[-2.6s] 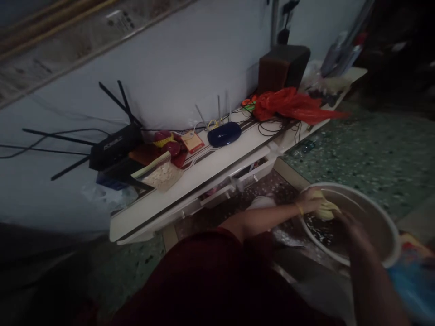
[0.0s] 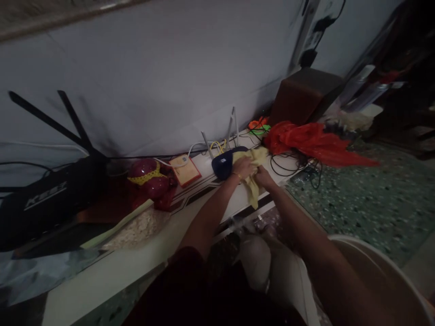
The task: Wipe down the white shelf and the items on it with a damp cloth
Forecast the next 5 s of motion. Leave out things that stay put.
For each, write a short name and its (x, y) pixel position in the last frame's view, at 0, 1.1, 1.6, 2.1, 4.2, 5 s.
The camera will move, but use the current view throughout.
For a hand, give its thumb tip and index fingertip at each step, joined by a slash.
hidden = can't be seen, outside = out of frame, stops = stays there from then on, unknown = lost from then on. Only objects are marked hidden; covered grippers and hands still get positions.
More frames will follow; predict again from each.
yellow cloth: (253, 170) (262, 170) (246, 181) (209, 167) (281, 158) (284, 186)
dark blue router with antennas: (226, 163) (232, 161) (233, 152) (229, 127) (232, 169) (232, 169)
red plastic bag: (311, 143) (311, 143) (311, 143) (311, 143) (321, 18) hidden
left hand: (246, 163)/(249, 161) (216, 168)/(215, 169) (220, 147)/(224, 150) (200, 125)/(209, 126) (288, 122)/(295, 122) unknown
right hand: (253, 175)/(250, 165) (260, 175)/(262, 168) (236, 193)/(231, 184) (210, 178)/(206, 174) (274, 165)/(268, 160) unknown

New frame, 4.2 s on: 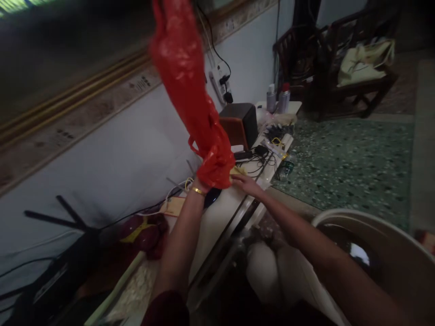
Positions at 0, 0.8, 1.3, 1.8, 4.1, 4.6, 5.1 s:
yellow cloth: (237, 171) (240, 192) stops
red plastic bag: (194, 104) hidden (368, 325) (335, 315) outside outside outside

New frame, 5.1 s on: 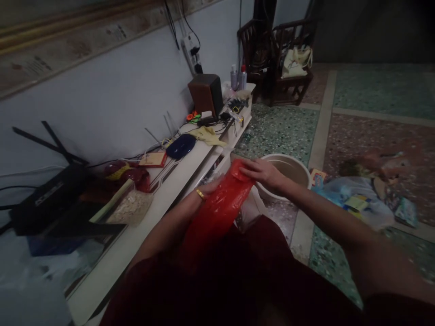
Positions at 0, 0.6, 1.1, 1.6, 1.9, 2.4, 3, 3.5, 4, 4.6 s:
red plastic bag: (221, 206) (224, 194) (217, 196) (223, 193) (222, 191) (226, 193) (240, 170) (235, 154) (230, 153) (223, 160)
left hand: (230, 174)/(240, 183) (232, 162)/(230, 156) (225, 165)/(220, 167) (226, 169)/(223, 159) (223, 163)/(216, 159) (228, 164)/(224, 163) (241, 195)/(240, 194) unknown
right hand: (248, 174)/(238, 173) (236, 165)/(235, 160) (238, 166)/(230, 156) (233, 165)/(234, 163) (229, 166)/(229, 157) (232, 166)/(226, 166) (249, 154)/(248, 150) (235, 154)/(236, 152) (231, 163)/(235, 148) unknown

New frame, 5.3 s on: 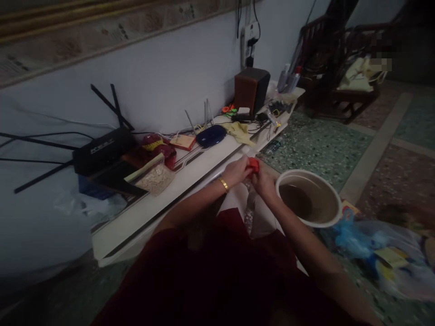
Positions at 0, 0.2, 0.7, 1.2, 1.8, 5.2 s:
red plastic bag: (253, 166) (256, 166) (242, 161) (230, 152) (224, 166) hidden
left hand: (253, 170)/(251, 165) (252, 170)/(251, 164) (240, 163)/(240, 159) (228, 159)/(227, 154) (224, 164)/(220, 160) unknown
right hand: (256, 175)/(257, 162) (253, 175)/(256, 163) (242, 169)/(243, 158) (235, 165)/(227, 156) (225, 156)/(227, 159) unknown

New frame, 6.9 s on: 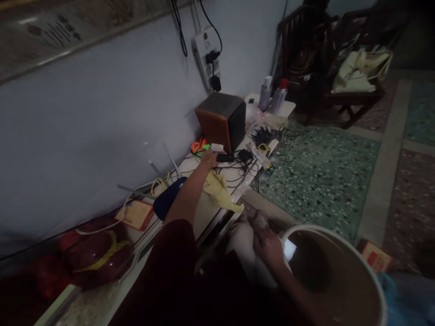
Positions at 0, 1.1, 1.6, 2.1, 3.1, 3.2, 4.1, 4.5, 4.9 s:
black remote control: (224, 158) (164, 229) stops
white receipt with QR codes: (217, 148) (217, 148) (234, 176) (285, 264) outside outside outside outside outside
white receipt with QR codes: hidden hidden hidden (254, 275) (316, 317) (314, 313) outside outside outside
left hand: (217, 163)/(218, 155) (203, 179)/(202, 175) unknown
right hand: (257, 236)/(254, 235) (254, 242)/(253, 241) (257, 241)/(254, 241) (273, 277)/(276, 236) unknown

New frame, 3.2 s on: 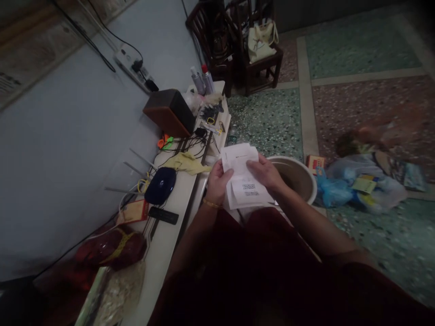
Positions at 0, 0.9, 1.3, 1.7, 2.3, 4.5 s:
white receipt with QR codes: (245, 177) (280, 173) (283, 176) (277, 181) hidden (259, 187)
white receipt with QR codes: (232, 173) (235, 178) (237, 179) (239, 181) (243, 184) (237, 178)
left hand: (235, 168)/(229, 160) (228, 170)/(223, 160) (229, 170)/(224, 160) (234, 172)/(231, 162) (237, 175)/(236, 164) (241, 177)/(238, 164)

